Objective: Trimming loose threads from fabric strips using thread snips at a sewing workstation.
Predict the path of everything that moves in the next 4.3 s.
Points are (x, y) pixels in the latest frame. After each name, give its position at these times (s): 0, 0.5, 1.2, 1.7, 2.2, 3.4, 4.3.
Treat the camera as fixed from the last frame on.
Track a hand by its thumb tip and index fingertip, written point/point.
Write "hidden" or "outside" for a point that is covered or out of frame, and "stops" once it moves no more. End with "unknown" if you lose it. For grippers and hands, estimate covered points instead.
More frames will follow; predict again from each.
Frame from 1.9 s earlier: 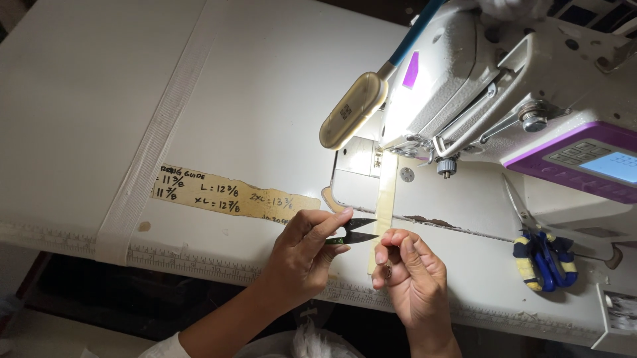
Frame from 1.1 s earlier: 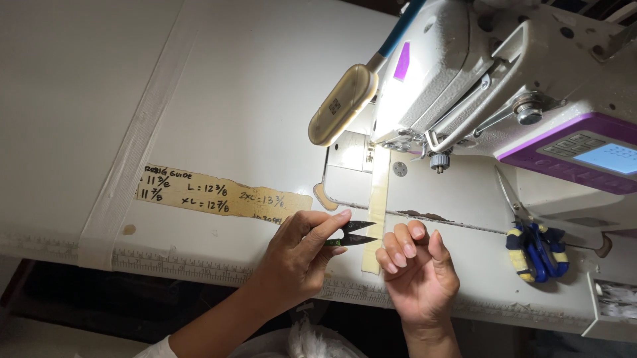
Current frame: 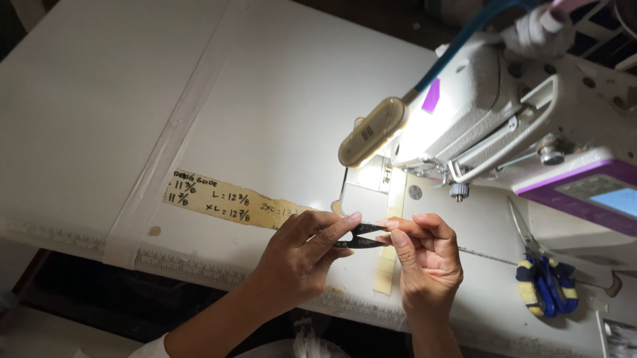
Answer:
black thread snips: (359, 237) (353, 223) (353, 221) (355, 222) (356, 222) (350, 220) (352, 221)
left hand: (348, 244)/(357, 217) (342, 227)/(351, 207) (339, 226)/(352, 206) (332, 222)/(352, 206) (332, 221)/(355, 209) (336, 222)/(348, 205) (336, 221)/(350, 207)
right hand: (398, 236)/(417, 220) (392, 232)/(414, 216) (392, 231)/(412, 218) (396, 231)/(411, 213) (396, 231)/(407, 212) (384, 232)/(405, 215) (389, 234)/(403, 213)

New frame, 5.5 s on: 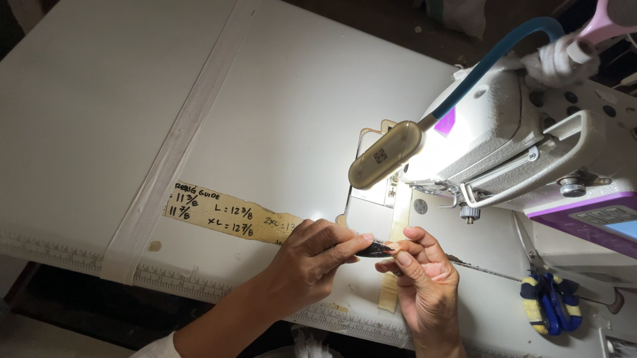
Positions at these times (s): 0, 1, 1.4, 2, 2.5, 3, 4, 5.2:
right hand: (402, 257)/(405, 232) (403, 253)/(414, 233) (399, 255)/(416, 239) (395, 256)/(412, 240) (395, 259)/(412, 244) stops

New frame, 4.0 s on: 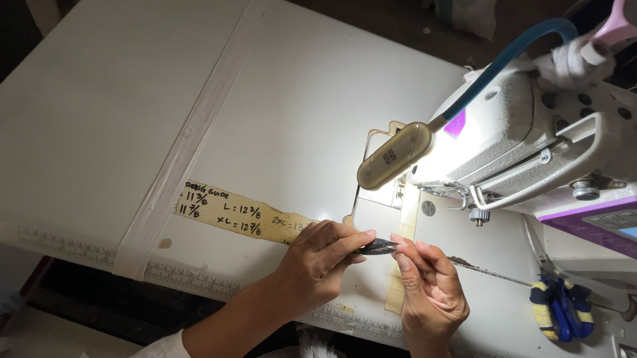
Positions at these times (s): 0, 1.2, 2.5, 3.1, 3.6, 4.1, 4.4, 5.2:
left hand: (359, 249)/(372, 235) (358, 250)/(372, 239) (360, 250)/(373, 238) (363, 256)/(376, 236) (363, 255)/(375, 237) (356, 248)/(373, 231) (351, 246)/(371, 230) (342, 245)/(369, 228)
right hand: (399, 262)/(421, 246) (398, 263)/(420, 248) (396, 265)/(420, 250) (430, 258)/(442, 225) (418, 261)/(443, 226) (407, 262)/(435, 235) (407, 262)/(434, 235) (402, 261)/(431, 238)

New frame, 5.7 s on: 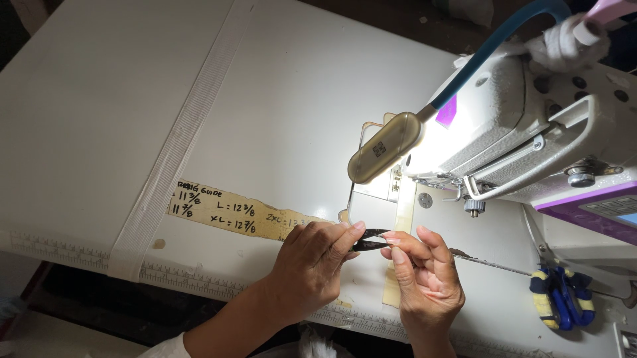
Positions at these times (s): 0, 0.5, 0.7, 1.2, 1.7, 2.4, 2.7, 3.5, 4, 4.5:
black thread snips: (363, 240) (363, 239) (354, 223) (369, 242) (365, 245) (365, 254) stops
left hand: (346, 243)/(360, 225) (338, 239)/(361, 225) (339, 232)/(352, 213) (351, 245)/(366, 231) (354, 254)/(362, 233) (357, 264)/(364, 240) (357, 263)/(364, 239) (357, 263)/(363, 240) (355, 263)/(362, 244) (349, 261)/(359, 243)
right hand: (397, 257)/(421, 230) (395, 254)/(418, 230) (386, 261)/(411, 233) (401, 254)/(427, 228) (393, 257)/(424, 233) (393, 262)/(419, 245) (392, 261)/(416, 245) (395, 260)/(417, 240) (401, 258)/(427, 235) (397, 265)/(427, 236)

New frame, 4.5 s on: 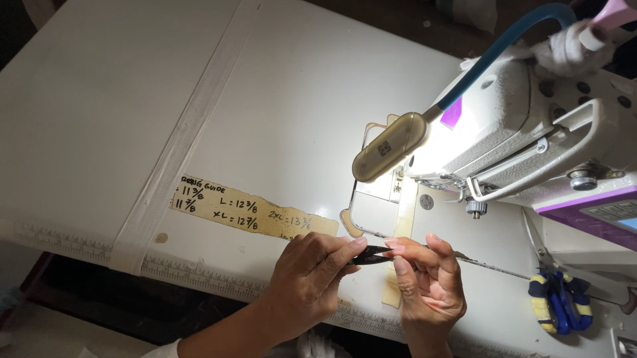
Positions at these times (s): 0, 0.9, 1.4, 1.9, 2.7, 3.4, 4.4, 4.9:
left hand: (352, 260)/(363, 243) (324, 255)/(362, 241) (317, 259)/(362, 240) (321, 252)/(361, 238) (346, 249)/(359, 241) (345, 250)/(360, 238) (354, 257)/(364, 239) (355, 255)/(365, 241)
right hand: (399, 266)/(430, 238) (396, 263)/(423, 234) (394, 262)/(420, 233) (394, 261)/(417, 233) (393, 259)/(417, 235) (392, 263)/(420, 240) (391, 264)/(420, 244) (391, 264)/(422, 245)

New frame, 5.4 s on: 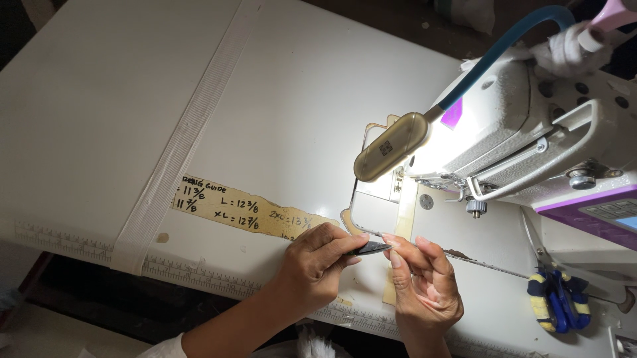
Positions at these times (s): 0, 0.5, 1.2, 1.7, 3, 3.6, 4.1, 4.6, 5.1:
black thread snips: (366, 249) (365, 248) (363, 248) (365, 249) (366, 250) (367, 250) (366, 249) (366, 249) (352, 243)
left hand: (355, 251)/(365, 239) (352, 249)/(365, 239) (352, 251)/(362, 235) (356, 253)/(365, 238) (355, 253)/(366, 240) (354, 252)/(364, 240) (355, 254)/(366, 239) (354, 256)/(366, 242) (345, 254)/(353, 230)
right hand: (392, 262)/(421, 241) (391, 261)/(419, 239) (392, 262)/(421, 242) (390, 263)/(420, 244) (391, 264)/(419, 246) (391, 264)/(417, 250) (390, 264)/(414, 252) (391, 263)/(415, 251) (425, 259)/(438, 224)

